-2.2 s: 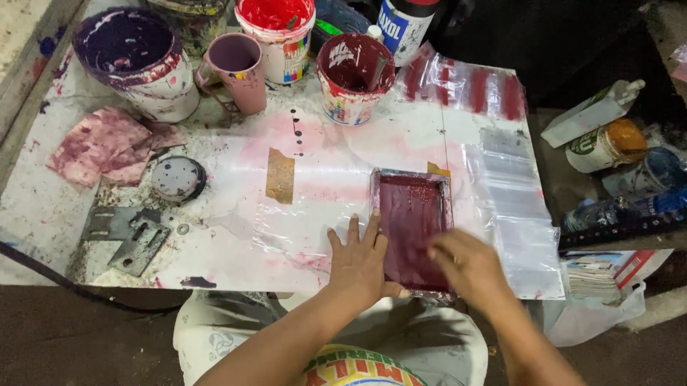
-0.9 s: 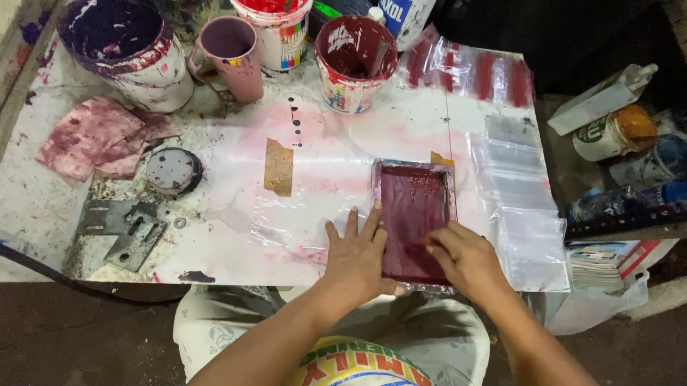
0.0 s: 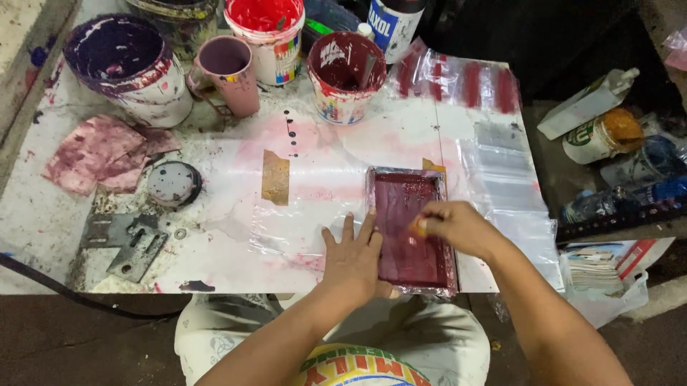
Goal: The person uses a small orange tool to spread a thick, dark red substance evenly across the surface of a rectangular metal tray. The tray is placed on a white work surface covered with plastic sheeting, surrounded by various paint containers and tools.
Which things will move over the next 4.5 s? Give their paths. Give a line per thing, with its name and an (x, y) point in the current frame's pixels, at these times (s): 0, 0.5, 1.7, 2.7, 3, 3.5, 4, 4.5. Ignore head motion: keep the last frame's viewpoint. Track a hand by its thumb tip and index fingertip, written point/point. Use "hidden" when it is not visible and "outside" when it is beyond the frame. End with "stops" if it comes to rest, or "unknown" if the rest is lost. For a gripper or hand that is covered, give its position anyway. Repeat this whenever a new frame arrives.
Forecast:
small orange squeegee: (420, 226) (413, 180) (414, 181) (414, 189) (422, 187) (420, 194) (424, 194) (414, 187)
right hand: (418, 225)/(411, 223) (414, 181)/(410, 176) (413, 175)/(411, 175) (416, 187)/(416, 184) (422, 189)/(424, 183) (415, 201)/(420, 194) (420, 202)/(425, 194) (416, 189)/(415, 184)

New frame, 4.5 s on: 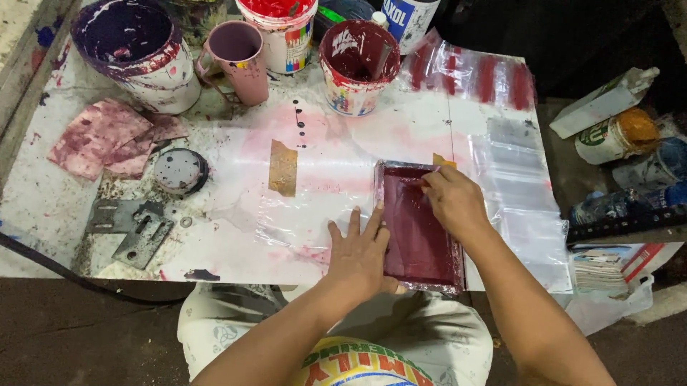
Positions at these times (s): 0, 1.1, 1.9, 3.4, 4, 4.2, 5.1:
small orange squeegee: (424, 183) (442, 237) (428, 188) (440, 191) (429, 188) (434, 186) (427, 277)
right hand: (426, 185)/(425, 180) (440, 240)/(440, 232) (424, 195)/(429, 190) (435, 194)/(443, 186) (429, 195)/(433, 192) (432, 190)/(436, 184) (431, 274)/(425, 271)

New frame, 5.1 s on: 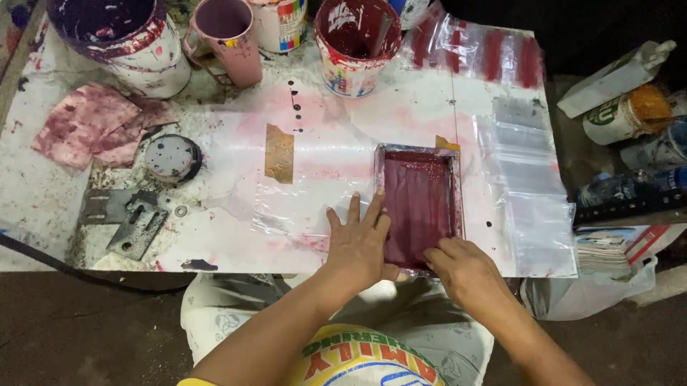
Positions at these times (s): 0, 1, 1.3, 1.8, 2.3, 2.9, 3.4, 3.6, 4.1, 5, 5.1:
small orange squeegee: (429, 263) (431, 172) (432, 174) (428, 168) (429, 228) (445, 194) (432, 172) (433, 172) (425, 167) (444, 215) (442, 184)
right hand: (434, 260)/(427, 257) (429, 178)/(432, 172) (431, 180)/(434, 174) (427, 168)/(426, 161) (431, 232)/(434, 238) (444, 198)/(447, 190) (435, 176)/(435, 174) (434, 174)/(434, 174) (427, 165)/(427, 163) (440, 220)/(442, 211) (441, 188)/(445, 173)

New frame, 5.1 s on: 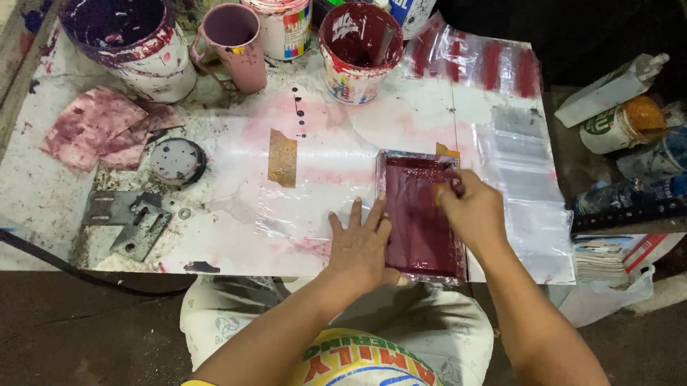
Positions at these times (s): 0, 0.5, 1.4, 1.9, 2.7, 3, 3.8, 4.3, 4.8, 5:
small orange squeegee: (441, 190) (434, 181) (426, 258) (445, 192) (435, 180) (435, 169) (417, 172) (414, 174) (415, 176) (415, 181)
right hand: (440, 193)/(445, 178) (434, 184)/(436, 180) (426, 261)/(429, 268) (442, 196)/(446, 187) (435, 186)/(438, 183) (436, 174)/(436, 166) (420, 171)/(417, 169) (418, 173)/(418, 177) (420, 175)/(421, 182) (418, 187)/(420, 191)

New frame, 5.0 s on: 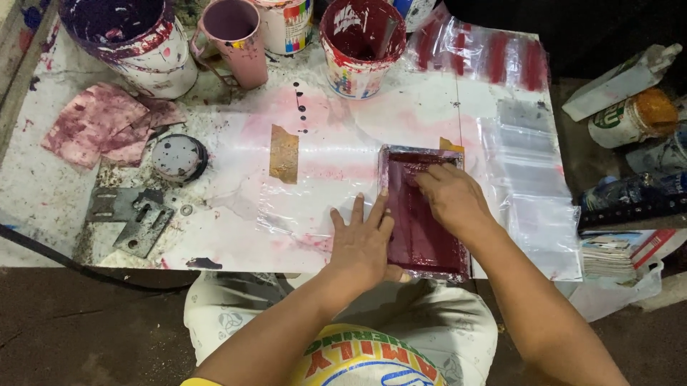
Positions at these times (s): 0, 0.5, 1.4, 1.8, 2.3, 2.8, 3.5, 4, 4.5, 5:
small orange squeegee: (418, 177) (428, 268) (439, 170) (437, 166) (436, 170) (431, 264) (438, 165) (436, 164) (440, 177) (424, 182)
right hand: (421, 183)/(423, 187) (440, 269)/(426, 262) (441, 171)/(443, 165) (436, 168)/(439, 162) (437, 172)/(438, 167) (448, 264)/(431, 266) (436, 169)/(440, 167) (435, 166)/(439, 165) (443, 180)/(447, 179) (429, 186)/(431, 190)

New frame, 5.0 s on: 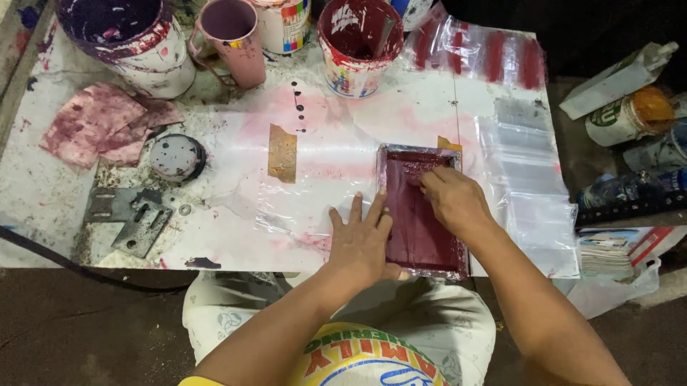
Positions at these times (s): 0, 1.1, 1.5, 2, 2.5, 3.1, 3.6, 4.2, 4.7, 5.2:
small orange squeegee: (422, 180) (434, 163) (428, 173) (424, 217) (448, 218) (440, 169) (437, 170) (424, 246) (441, 181) (438, 176)
right hand: (427, 184)/(429, 189) (433, 163)/(434, 157) (429, 176)/(431, 172) (426, 220)/(430, 226) (443, 222)/(444, 213) (439, 169)/(442, 164) (437, 176)/(438, 163) (425, 249)/(427, 254) (439, 182)/(444, 179) (436, 179)/(443, 178)

